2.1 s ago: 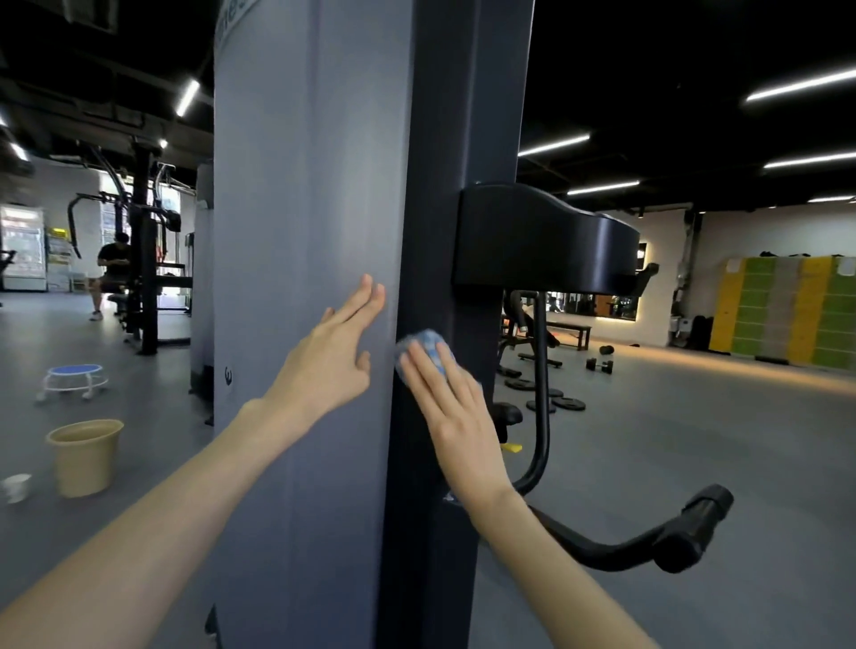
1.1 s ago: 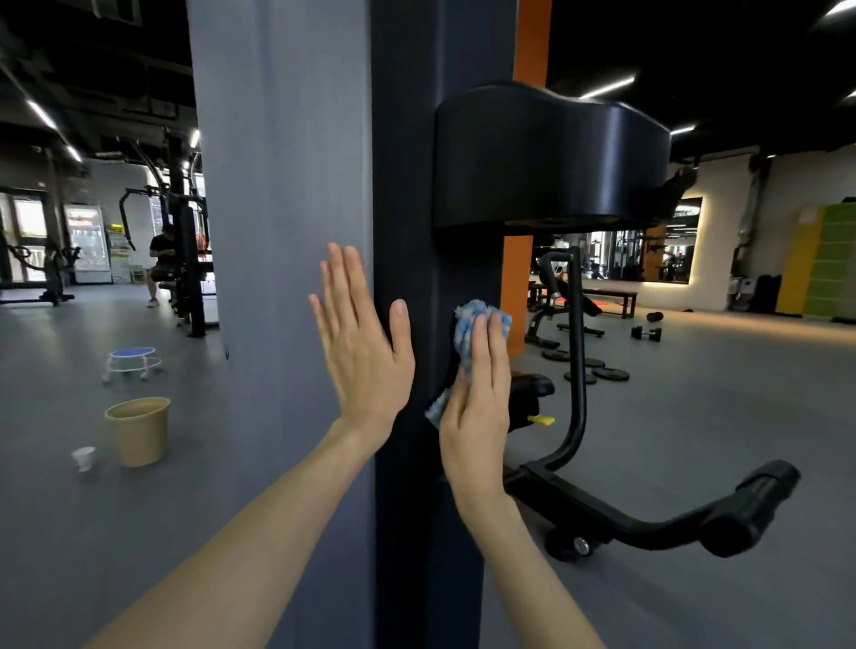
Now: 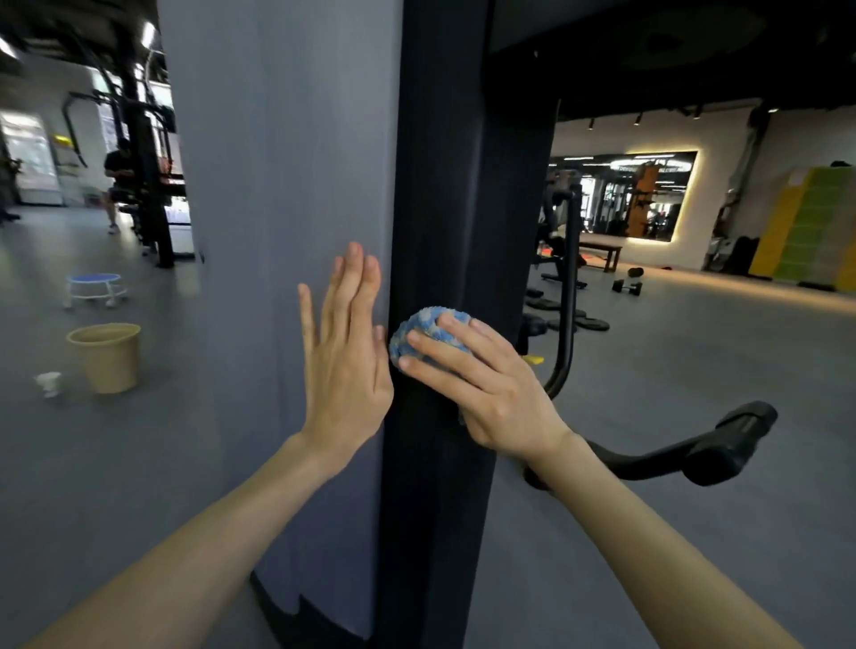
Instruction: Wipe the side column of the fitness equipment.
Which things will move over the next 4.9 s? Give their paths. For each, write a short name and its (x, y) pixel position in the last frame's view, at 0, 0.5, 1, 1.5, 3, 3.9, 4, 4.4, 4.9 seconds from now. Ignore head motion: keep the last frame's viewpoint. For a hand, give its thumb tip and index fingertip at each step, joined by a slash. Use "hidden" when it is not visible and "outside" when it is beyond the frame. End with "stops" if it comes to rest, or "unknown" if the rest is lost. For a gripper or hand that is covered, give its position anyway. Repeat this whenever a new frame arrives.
blue and white checkered cloth: (428, 339) (523, 210) (535, 168) (536, 205) (515, 170) (506, 224) (509, 197) (497, 323) (493, 351)
left hand: (371, 324)/(362, 257) (467, 239)/(425, 171) (461, 277)/(419, 187) (455, 282)/(416, 191) (457, 306)/(423, 184) (442, 281)/(428, 185) (407, 294)/(416, 214) (386, 372)/(413, 259) (383, 371)/(414, 264)
right hand: (463, 359)/(411, 342) (532, 253)/(533, 183) (546, 174)/(558, 123) (544, 220)/(560, 166) (517, 139)/(546, 140) (512, 205)/(532, 212) (499, 173)/(547, 173) (495, 309)/(527, 291) (497, 343)/(520, 328)

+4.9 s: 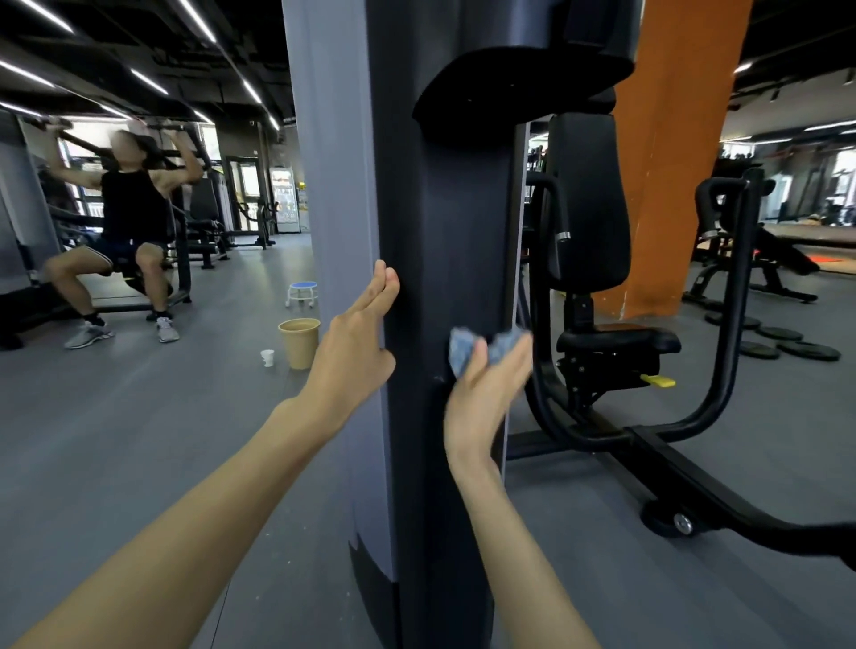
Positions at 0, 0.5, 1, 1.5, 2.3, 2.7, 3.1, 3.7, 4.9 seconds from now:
blue and white checkered cloth: (483, 348) (458, 295) (443, 321) (418, 380) hidden hidden (400, 476) (478, 481) (476, 611)
left hand: (362, 350)/(396, 271) (341, 350)/(386, 270) (341, 399)/(363, 320) (337, 400)/(364, 321) (370, 520)/(374, 457) (386, 568)/(392, 508) (385, 580)/(390, 508) (390, 583)/(396, 510) (405, 626)/(405, 548)
right hand: (480, 341)/(519, 330) (452, 307)/(484, 240) (442, 335)/(398, 308) (403, 406)/(397, 393) (408, 551)/(403, 542) (423, 562)/(405, 551) (413, 483)/(396, 466) (481, 479)/(510, 454) (492, 606)/(501, 587)

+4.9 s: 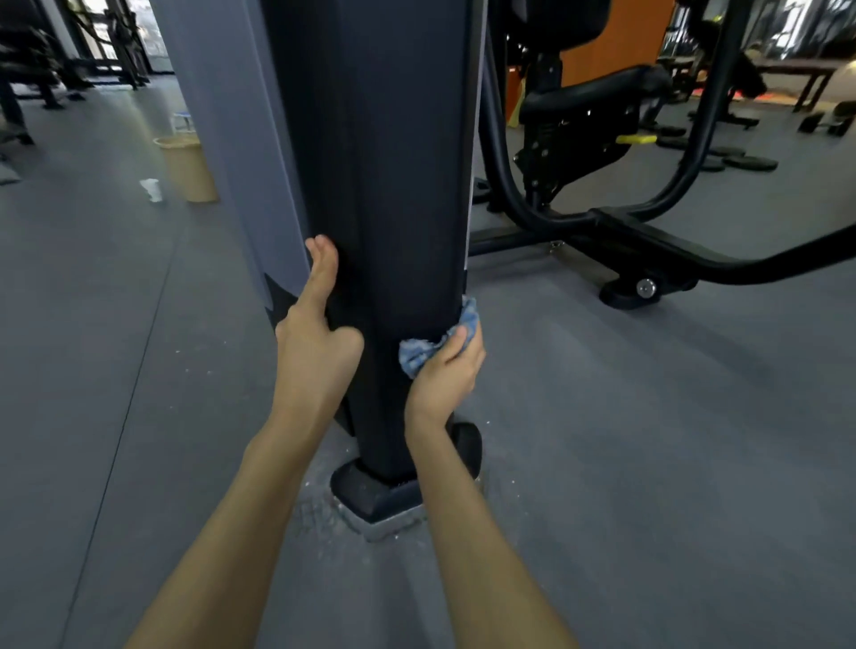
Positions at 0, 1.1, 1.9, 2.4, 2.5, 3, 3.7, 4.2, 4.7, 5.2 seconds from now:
blue and white checkered cloth: (439, 343) (444, 451) (465, 454) (412, 509) (392, 517) (340, 496) (334, 505) (370, 507) (355, 512) (416, 494)
left hand: (337, 335)/(324, 226) (341, 462)/(354, 391) (334, 476)/(358, 395) (318, 469)/(358, 395) (309, 470)/(358, 398) (298, 454)/(352, 392) (303, 463)/(355, 399) (303, 460)/(356, 401) (310, 460)/(355, 400) (306, 451)/(352, 398)
right hand: (460, 329)/(470, 315) (458, 443)/(468, 412) (479, 442)/(466, 425) (428, 529)/(406, 503) (404, 556)/(381, 517) (363, 532)/(350, 522) (355, 533)/(339, 514) (391, 539)/(366, 509) (371, 532)/(348, 517) (433, 516)/(403, 502)

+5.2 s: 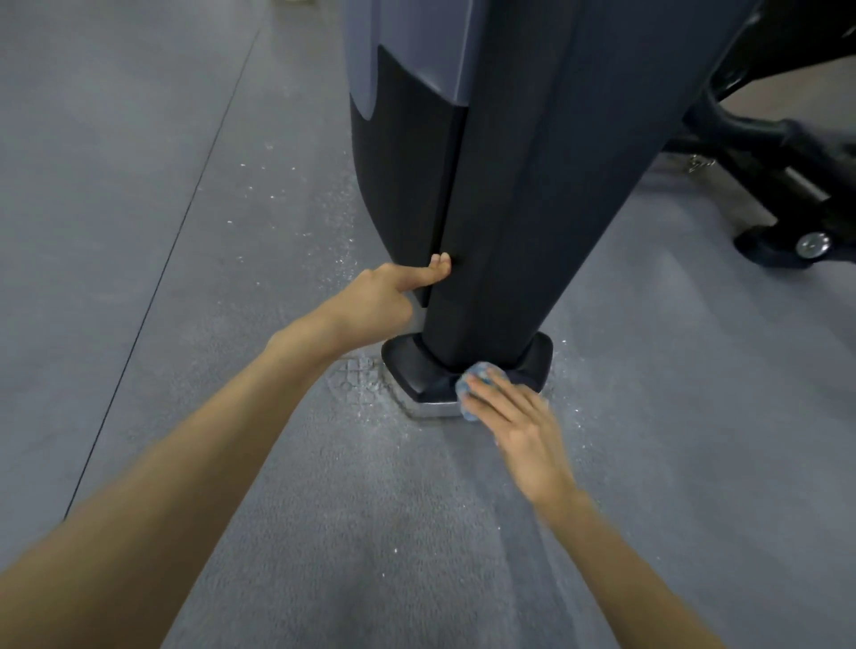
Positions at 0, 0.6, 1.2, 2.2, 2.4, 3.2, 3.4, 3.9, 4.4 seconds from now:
blue and white checkered cloth: (480, 388) (451, 291) (435, 329) (549, 282) (565, 254) (540, 312) (540, 318) (516, 313) (532, 292)
left hand: (382, 301)/(446, 257) (364, 266)/(408, 196) (366, 263)/(418, 190) (395, 300)/(449, 216) (393, 306)/(454, 218) (391, 314)/(458, 225) (390, 313)/(457, 224) (392, 319)/(455, 222) (389, 304)/(458, 226)
right hand: (492, 415)/(464, 391) (460, 305)/(434, 288) (458, 354)/(421, 328) (525, 283)/(549, 278) (518, 269)/(599, 232) (560, 303)/(539, 304) (550, 313)/(568, 308) (505, 316)/(559, 325) (496, 323)/(529, 289)

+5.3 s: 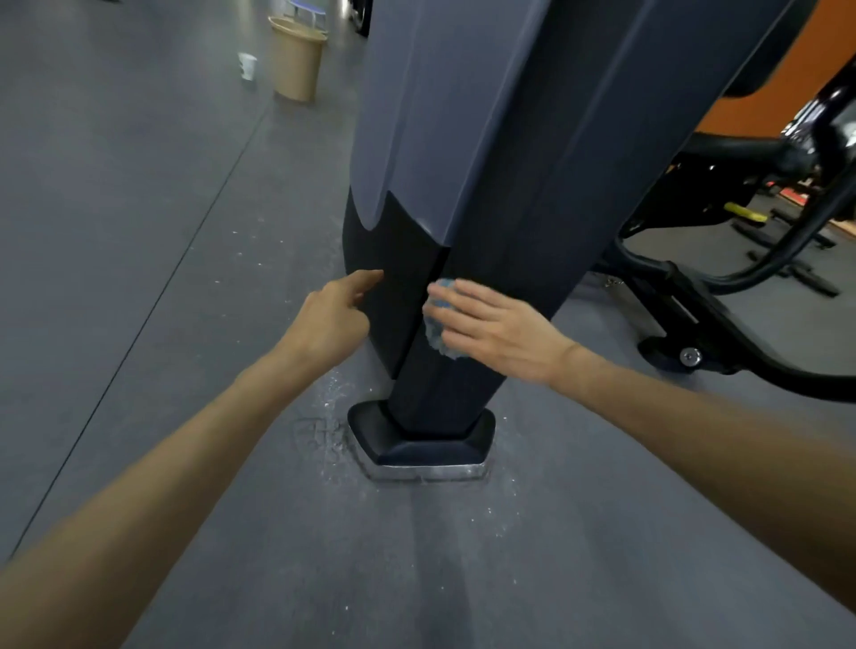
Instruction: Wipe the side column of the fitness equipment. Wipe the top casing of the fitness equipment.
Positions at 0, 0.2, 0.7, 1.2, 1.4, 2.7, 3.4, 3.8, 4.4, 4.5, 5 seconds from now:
blue and white checkered cloth: (443, 318) (457, 262) (481, 230) (458, 292) (479, 235) hidden hidden hidden hidden hidden hidden
left hand: (335, 317)/(378, 260) (323, 315)/(365, 259) (323, 310)/(360, 251) (360, 305)/(402, 245) (369, 275)/(412, 202) unknown
right hand: (452, 324)/(445, 320) (471, 277)/(445, 269) (492, 247)/(456, 224) (488, 313)/(449, 299) (507, 255)/(458, 231) unknown

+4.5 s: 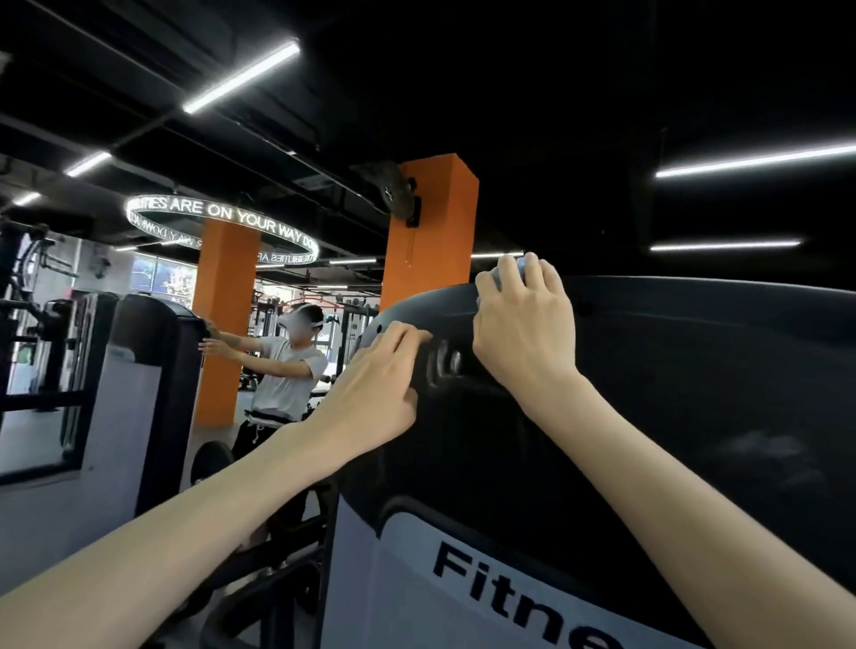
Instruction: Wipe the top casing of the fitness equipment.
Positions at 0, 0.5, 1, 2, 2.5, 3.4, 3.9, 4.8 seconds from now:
blue and white checkered cloth: (511, 274) (436, 307) (391, 318) (353, 365) (332, 461) (378, 364) (388, 320) (457, 320)
left hand: (402, 383)/(432, 328) (367, 364)/(372, 318) (331, 389)/(354, 348) (321, 398)/(342, 357) (321, 391)/(352, 359) (332, 404)/(346, 358) (357, 371)/(362, 329) (360, 385)/(364, 330)
right hand: (493, 312)/(506, 292) (420, 294)/(433, 284) (375, 294)/(388, 283) (364, 395)/(340, 334) (349, 465)/(332, 449) (401, 406)/(367, 345) (395, 324)/(388, 290) (460, 337)/(467, 292)

